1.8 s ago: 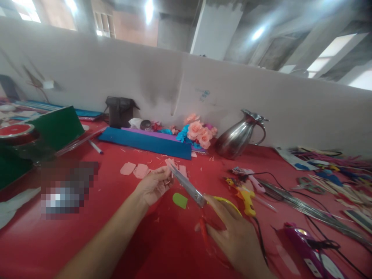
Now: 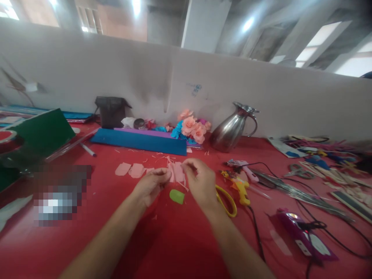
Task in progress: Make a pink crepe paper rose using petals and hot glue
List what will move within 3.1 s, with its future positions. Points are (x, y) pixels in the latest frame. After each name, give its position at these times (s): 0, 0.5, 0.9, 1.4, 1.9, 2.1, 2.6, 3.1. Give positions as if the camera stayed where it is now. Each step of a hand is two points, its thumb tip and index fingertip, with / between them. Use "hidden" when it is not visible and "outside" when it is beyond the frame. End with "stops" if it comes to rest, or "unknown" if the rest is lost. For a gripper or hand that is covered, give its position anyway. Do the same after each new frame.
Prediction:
left hand: (173, 174)/(168, 176) (173, 173)/(169, 176) (176, 173)/(174, 173) (177, 173)/(174, 170) (175, 175)/(172, 169) (179, 175)/(178, 176) (176, 173)/(173, 175) (170, 171)/(170, 170)
right hand: (184, 163)/(182, 165) (177, 177)/(176, 178) (180, 176)/(177, 178) (180, 177)/(176, 179) (180, 177)/(177, 179) (179, 178)/(175, 179) (180, 177)/(179, 178) (180, 176)/(179, 178)

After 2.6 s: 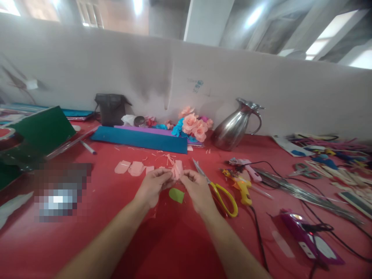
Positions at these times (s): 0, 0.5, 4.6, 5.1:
yellow and red handled scissors: (217, 191) (217, 191) (183, 220) (198, 208)
stack of pink crepe paper petals: (175, 172) (173, 172) (169, 164) (170, 164)
left hand: (175, 172)/(173, 174) (169, 170)/(169, 168) stops
right hand: (180, 175)/(178, 177) (180, 175)/(179, 177) (177, 239)/(172, 224) unknown

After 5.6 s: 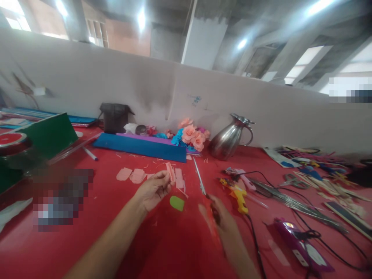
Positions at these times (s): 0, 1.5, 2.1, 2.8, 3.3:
yellow and red handled scissors: (209, 207) (214, 198) stops
stack of pink crepe paper petals: (171, 173) (176, 179) (167, 176) (164, 179) (163, 179)
left hand: (170, 177)/(166, 175) (171, 183)/(171, 177) (169, 177)/(167, 176) (160, 180)/(164, 180) (160, 185)/(164, 189)
right hand: (201, 209)/(201, 195) (183, 179)/(183, 182) (179, 180)/(180, 179) (175, 172)/(175, 170) (172, 163)/(175, 168)

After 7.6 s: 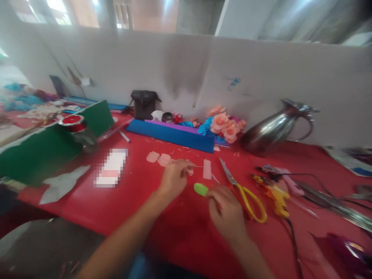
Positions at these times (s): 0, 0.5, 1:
left hand: (181, 171)/(195, 168) (54, 188)/(55, 182) (60, 182)/(61, 181)
right hand: (213, 195)/(205, 198) (201, 203)/(196, 208) (196, 213)/(191, 218)

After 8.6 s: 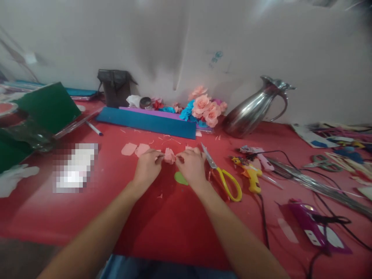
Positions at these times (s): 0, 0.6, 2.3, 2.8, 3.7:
left hand: (162, 157)/(166, 157) (172, 159)/(172, 161) (176, 161)/(171, 164) (174, 158)/(170, 163) (167, 156)/(168, 151)

